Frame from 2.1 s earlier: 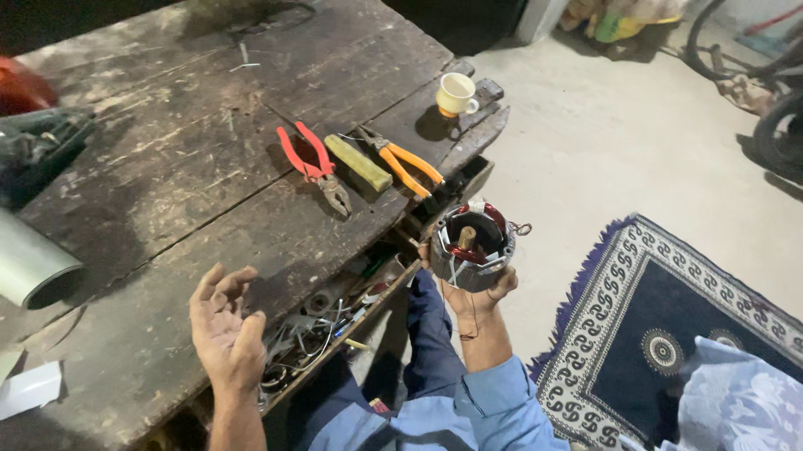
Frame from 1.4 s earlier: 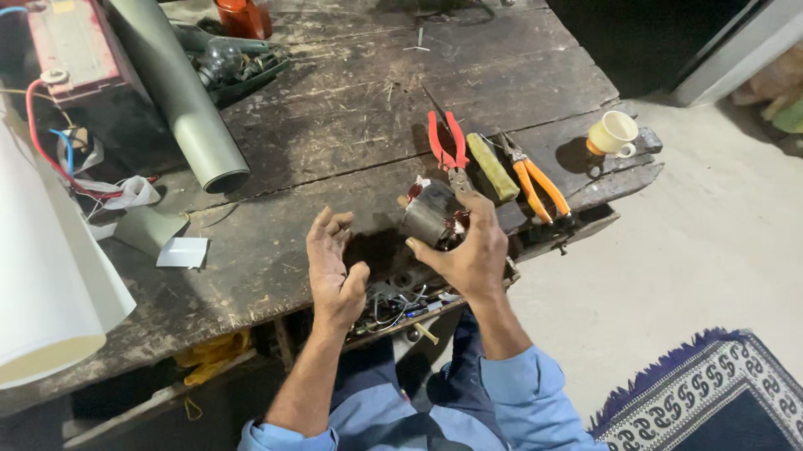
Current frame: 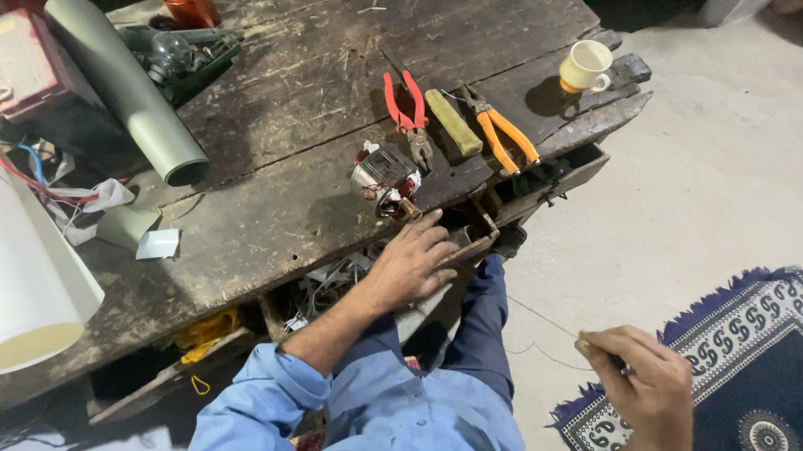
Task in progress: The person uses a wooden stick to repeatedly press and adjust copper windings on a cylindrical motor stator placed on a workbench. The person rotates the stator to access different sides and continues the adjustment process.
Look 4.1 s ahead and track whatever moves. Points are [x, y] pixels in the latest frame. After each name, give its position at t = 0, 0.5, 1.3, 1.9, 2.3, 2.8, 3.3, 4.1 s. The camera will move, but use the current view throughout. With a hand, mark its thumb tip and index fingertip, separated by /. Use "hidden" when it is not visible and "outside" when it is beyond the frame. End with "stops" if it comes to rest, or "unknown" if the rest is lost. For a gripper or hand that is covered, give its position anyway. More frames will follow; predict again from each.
thin copper wire strand: [546, 319] [406, 242] [401, 224] [398, 232] [397, 224] hidden hidden hidden
left hand: [451, 276]/[450, 249] [391, 247]/[405, 271] [341, 186]/[333, 170] [374, 172]/[387, 144] [369, 167]/[382, 133] [354, 154]/[358, 132] [348, 146]/[347, 131] [350, 171]/[354, 157]
right hand: [572, 341]/[577, 338] [416, 232]/[419, 224] [431, 242]/[436, 237] [408, 240]/[415, 242] [406, 232]/[413, 234] [403, 220]/[418, 220] [403, 214]/[397, 203] [402, 236]/[404, 213]

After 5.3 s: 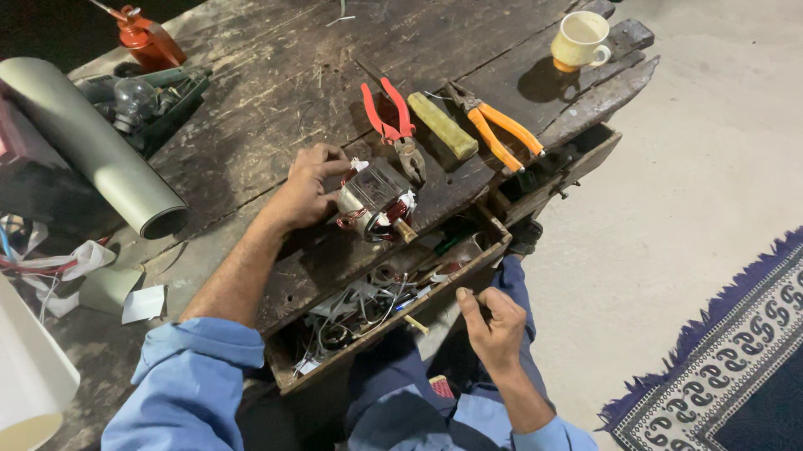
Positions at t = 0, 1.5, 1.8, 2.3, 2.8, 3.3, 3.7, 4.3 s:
left hand: [352, 200]/[354, 169] [396, 271]/[346, 227] [488, 352]/[492, 324] [388, 291]/[399, 303] [345, 243]/[348, 242] [360, 217]/[341, 166] [360, 223]/[342, 169] [357, 222]/[369, 167]
right hand: [462, 290]/[481, 312] [526, 394]/[531, 393] [545, 396]/[549, 388] [414, 271]/[413, 262] [427, 280]/[431, 271] [425, 267]/[435, 259] [427, 259]/[435, 251] [404, 257]/[423, 254]

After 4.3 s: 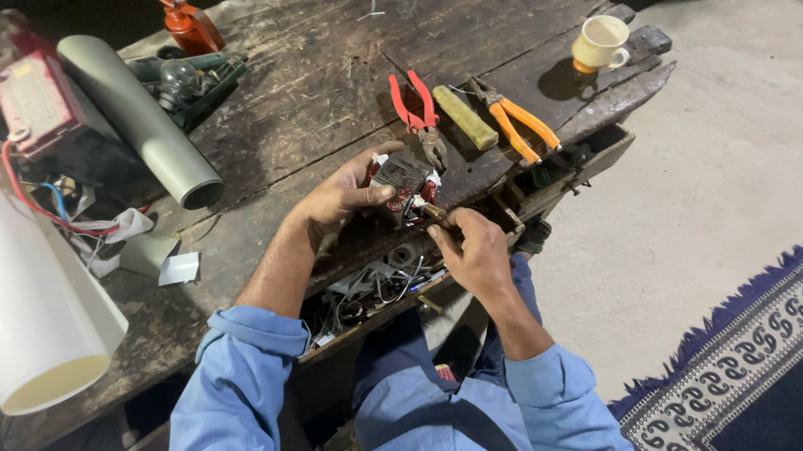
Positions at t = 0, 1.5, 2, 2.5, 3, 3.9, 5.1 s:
motor stator with copper windings: [403, 187] [393, 190] [389, 190] [384, 194] [382, 193] [403, 194] [401, 188]
left hand: [391, 193]/[401, 148] [357, 191]/[358, 181] [363, 196]/[362, 160] [362, 195]/[360, 169] [363, 190]/[360, 165] [424, 227]/[408, 165] [452, 274]/[460, 288]
right hand: [430, 230]/[447, 229] [431, 228]/[421, 207] [462, 210]/[449, 186] [458, 228]/[452, 212] [481, 253]/[489, 257] [519, 329]/[541, 353] [466, 243]/[466, 236]

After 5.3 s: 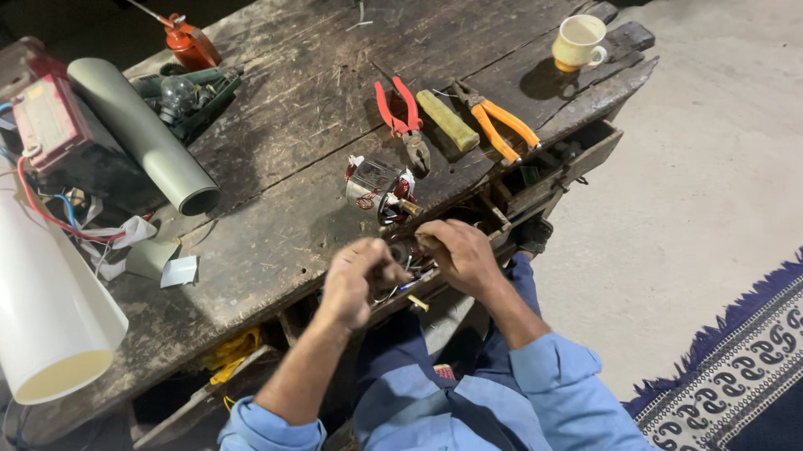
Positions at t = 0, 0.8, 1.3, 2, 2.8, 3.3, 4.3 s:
left hand: [378, 241]/[386, 258] [345, 180]/[339, 154] [365, 177]/[377, 147] [341, 167]/[344, 150] [336, 182]/[332, 172] [344, 190]/[348, 158] [398, 227]/[386, 161]
right hand: [424, 239]/[421, 230] [442, 240]/[444, 231] [416, 238]/[425, 233] [408, 222]/[400, 210] [418, 216]/[397, 199] [440, 202]/[430, 183] [458, 254]/[468, 258]

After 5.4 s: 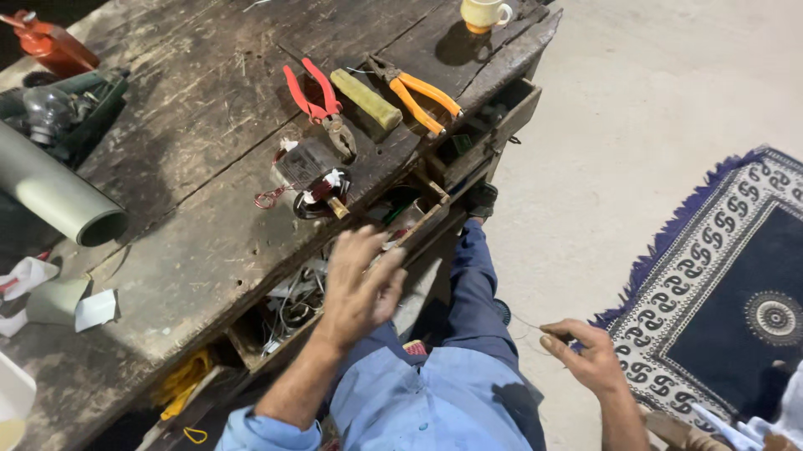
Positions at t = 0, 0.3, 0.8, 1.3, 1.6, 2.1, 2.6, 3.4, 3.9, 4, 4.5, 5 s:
thin copper wire strand: [527, 323] [507, 291] [398, 255] [339, 238] [342, 248] [489, 294] [555, 305] [518, 277] [545, 294] [528, 281] [396, 280] [377, 292]
left hand: [403, 273]/[400, 249] [416, 274]/[414, 247] [390, 273]/[369, 267] [340, 249]/[348, 267] [318, 238]/[329, 259] [377, 286]/[371, 265] [392, 284]/[393, 255] [402, 296]/[409, 265] [388, 297]/[394, 270] [383, 296]/[389, 269] [358, 283]/[359, 265] [362, 284]/[360, 263]
right hand: [540, 339]/[539, 328] [616, 338]/[612, 318] [431, 251]/[425, 242] [350, 241]/[336, 222] [359, 234]/[340, 204] [413, 288]/[416, 262] [476, 314]/[477, 303] [548, 312]/[550, 308] [487, 312]/[489, 304] [476, 315]/[477, 307] [424, 287]/[422, 278] [385, 308]/[380, 299]

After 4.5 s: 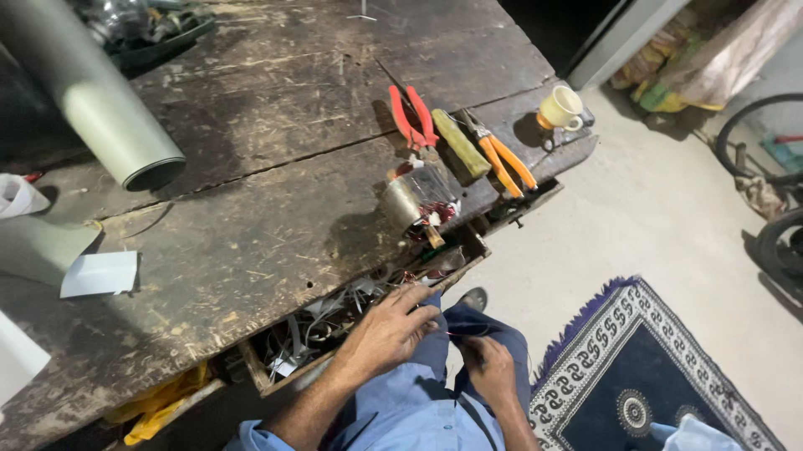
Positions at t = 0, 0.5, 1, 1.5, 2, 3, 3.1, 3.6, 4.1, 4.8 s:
thin copper wire strand: [452, 333] [437, 342] [454, 321] [461, 337] [513, 327] [420, 280] [421, 277] [425, 276] [433, 270] [423, 261]
left hand: [433, 331]/[435, 312] [436, 333]/[436, 310] [436, 319]/[435, 299] [441, 322]/[439, 300] [472, 329]/[469, 316] [406, 247]/[409, 258] [403, 243]/[409, 254] [407, 252]/[406, 257] [420, 229]/[394, 165] [428, 188]/[431, 171]
right hand: [462, 344]/[462, 335] [429, 359]/[429, 349] [448, 334]/[452, 327] [474, 356]/[476, 335] [586, 311]/[597, 302] [428, 301]/[433, 286] [434, 299]/[442, 288] [439, 295]/[453, 287] [452, 282]/[465, 277] [441, 273]/[458, 273]

